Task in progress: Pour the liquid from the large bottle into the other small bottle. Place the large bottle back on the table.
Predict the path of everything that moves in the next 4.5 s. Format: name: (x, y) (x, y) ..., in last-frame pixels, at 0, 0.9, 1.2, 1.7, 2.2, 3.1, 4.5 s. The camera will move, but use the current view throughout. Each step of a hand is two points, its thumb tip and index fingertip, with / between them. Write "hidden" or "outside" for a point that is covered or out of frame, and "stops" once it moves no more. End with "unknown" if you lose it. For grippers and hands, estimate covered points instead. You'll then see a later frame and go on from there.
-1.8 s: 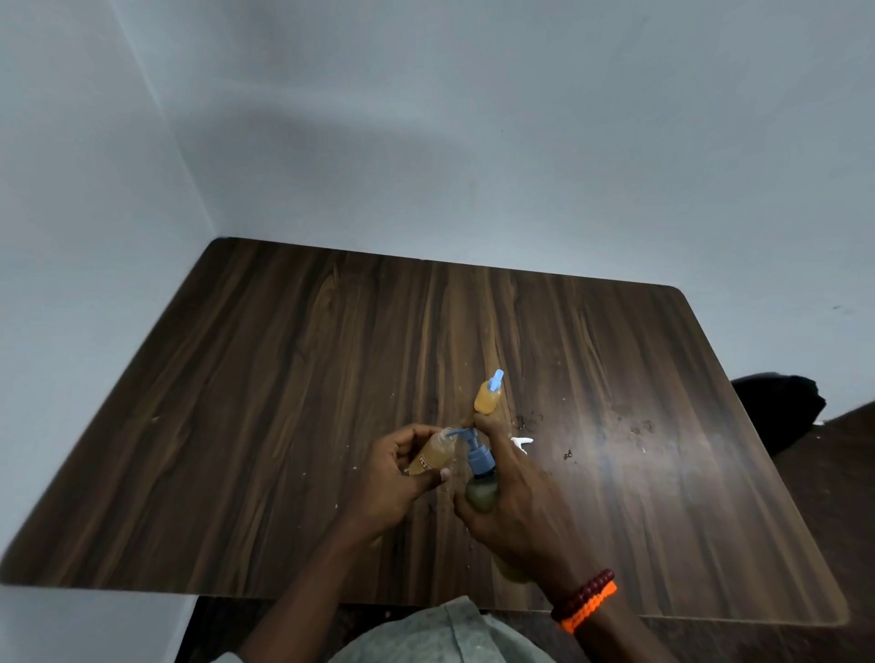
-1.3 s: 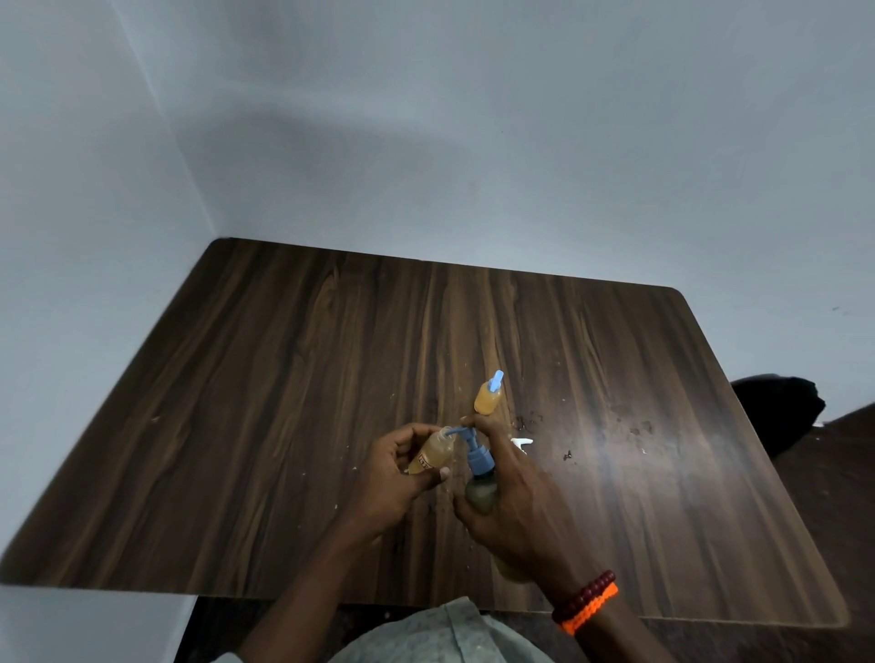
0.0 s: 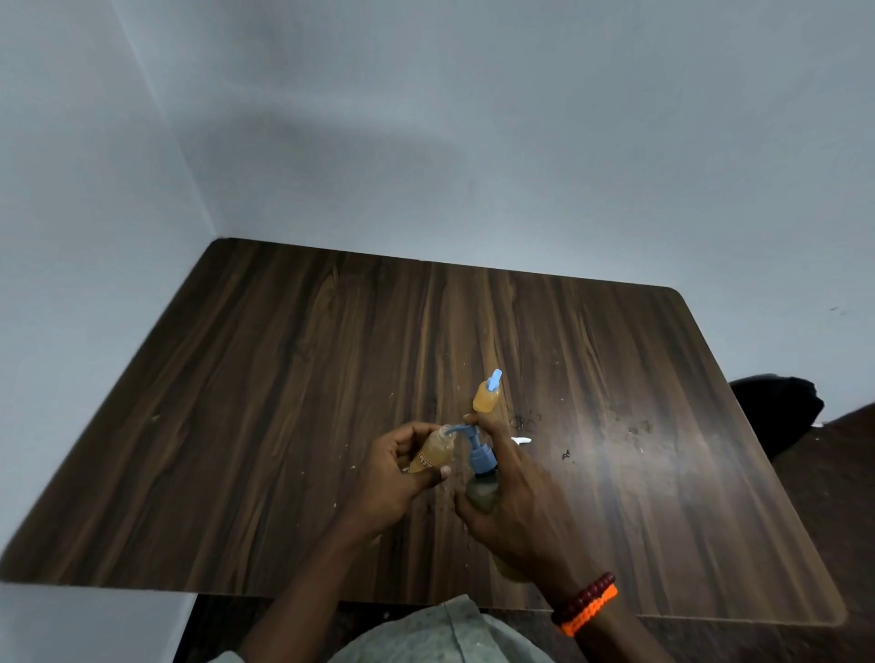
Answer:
large bottle with blue pump: (484, 491) (483, 491) (484, 493) (484, 494) (484, 493) (487, 490) (431, 422)
small clear bottle: (432, 452) (432, 453) (433, 453) (433, 454) (433, 452) (427, 450) (391, 461)
left hand: (450, 467)/(447, 434) (450, 468)/(447, 434) (449, 469)/(448, 436) (452, 470)/(448, 436) (452, 468)/(449, 432) (440, 473)/(435, 435) (406, 486)/(400, 452)
right hand: (449, 485)/(476, 413) (448, 482)/(473, 414) (449, 485)/(475, 419) (451, 486)/(475, 419) (452, 485)/(478, 417) (445, 489)/(474, 429) (424, 438)/(451, 400)

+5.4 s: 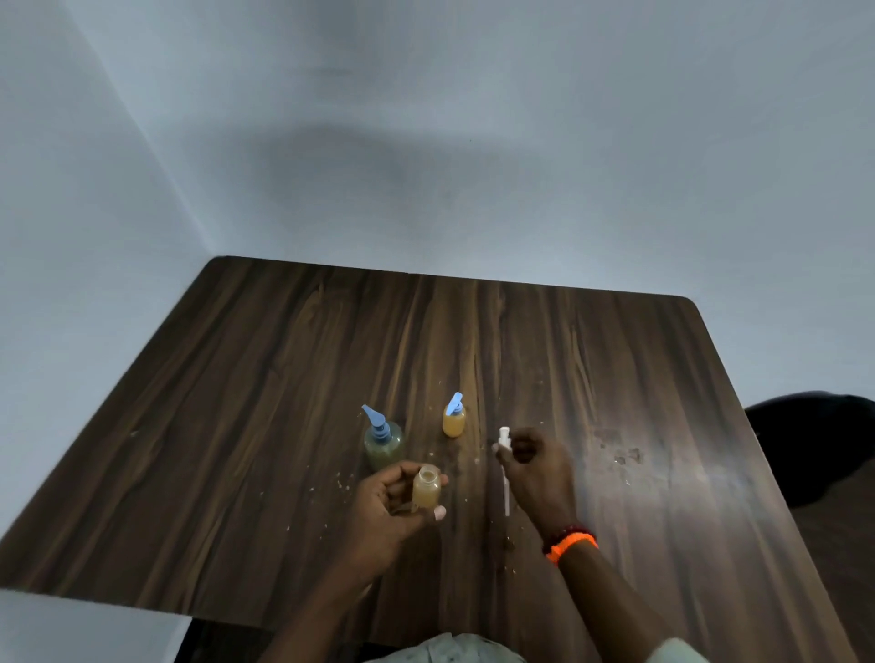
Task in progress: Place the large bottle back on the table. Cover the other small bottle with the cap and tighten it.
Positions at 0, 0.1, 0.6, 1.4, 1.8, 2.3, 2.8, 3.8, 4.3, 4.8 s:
small clear bottle: (425, 489) (445, 491) (501, 507) (510, 510) (508, 513) (518, 518) (515, 513) (527, 519) (527, 513) (524, 506)
white pump cap: (505, 446) (540, 413) (563, 448) (541, 498) (534, 504) (547, 514) (545, 506) (559, 506) (567, 501) (557, 485)
left hand: (442, 515)/(435, 478) (458, 515)/(454, 479) (514, 530)/(514, 493) (517, 531)/(522, 489) (520, 533)/(520, 484) (524, 537)/(531, 494) (525, 536)/(526, 487) (535, 531)/(543, 491) (538, 528)/(545, 488) (536, 524)/(541, 480)
right hand: (502, 443)/(508, 435) (533, 427)/(545, 410) (543, 468)/(562, 436) (515, 504)/(524, 481) (518, 507)/(522, 480) (512, 519)/(531, 481) (524, 512)/(532, 476) (520, 514)/(537, 487) (533, 504)/(550, 473) (526, 491)/(541, 473)

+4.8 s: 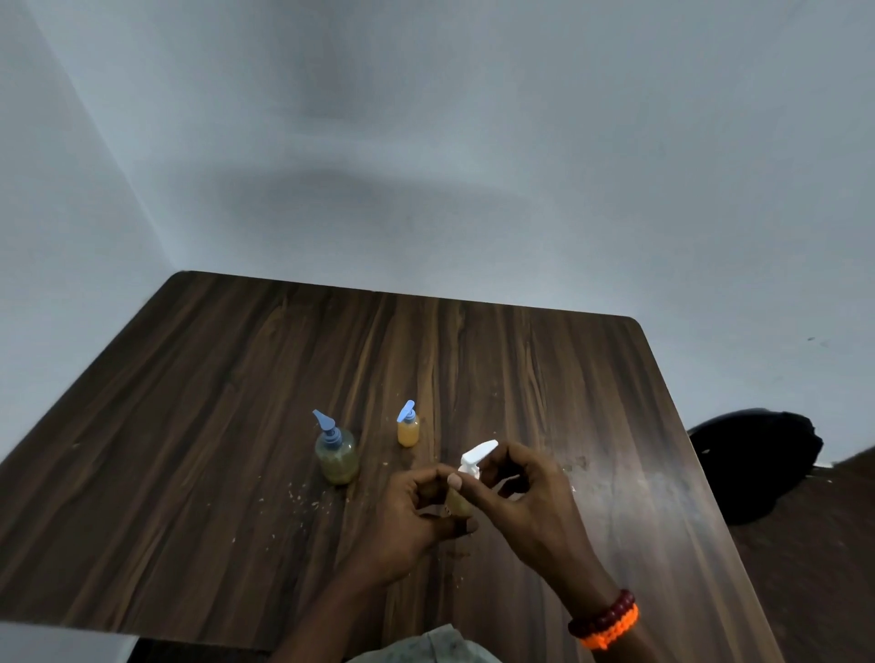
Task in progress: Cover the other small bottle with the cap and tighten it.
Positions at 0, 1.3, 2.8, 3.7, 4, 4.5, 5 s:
small clear bottle: (459, 500) (454, 504) (455, 506) (458, 511) (455, 504) (455, 483) (461, 434)
white pump cap: (472, 463) (464, 470) (462, 470) (465, 470) (464, 462) (467, 448) (473, 420)
left hand: (471, 518)/(475, 475) (468, 519)/(469, 480) (467, 524)/(471, 479) (466, 533)/(472, 506) (464, 521)/(471, 489) (461, 498)/(451, 439) (430, 482)/(423, 446)
right hand: (455, 480)/(473, 466) (444, 483)/(463, 466) (451, 488)/(462, 472) (447, 488)/(461, 507) (443, 479)/(453, 488) (454, 495)/(461, 454) (453, 440)/(468, 421)

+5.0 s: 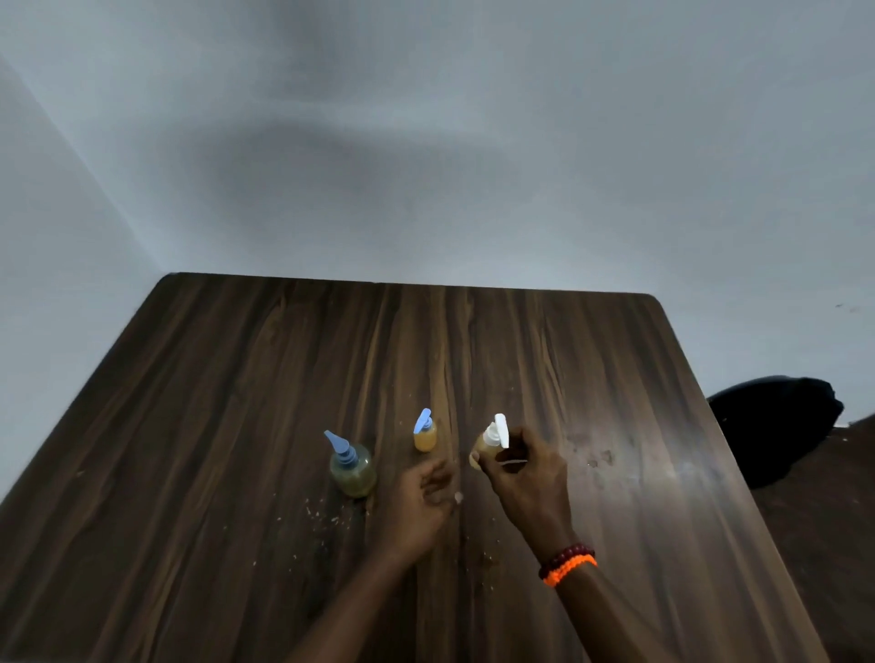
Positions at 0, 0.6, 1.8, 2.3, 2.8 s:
large bottle with blue pump: (351, 469) (351, 469) (363, 423) stops
small clear bottle: (484, 450) (472, 435) stops
white pump cap: (496, 433) (477, 425) stops
left hand: (454, 501)/(443, 461) (382, 518)/(365, 517) (395, 439)/(349, 403) (391, 429)/(353, 397) (393, 426)/(360, 401)

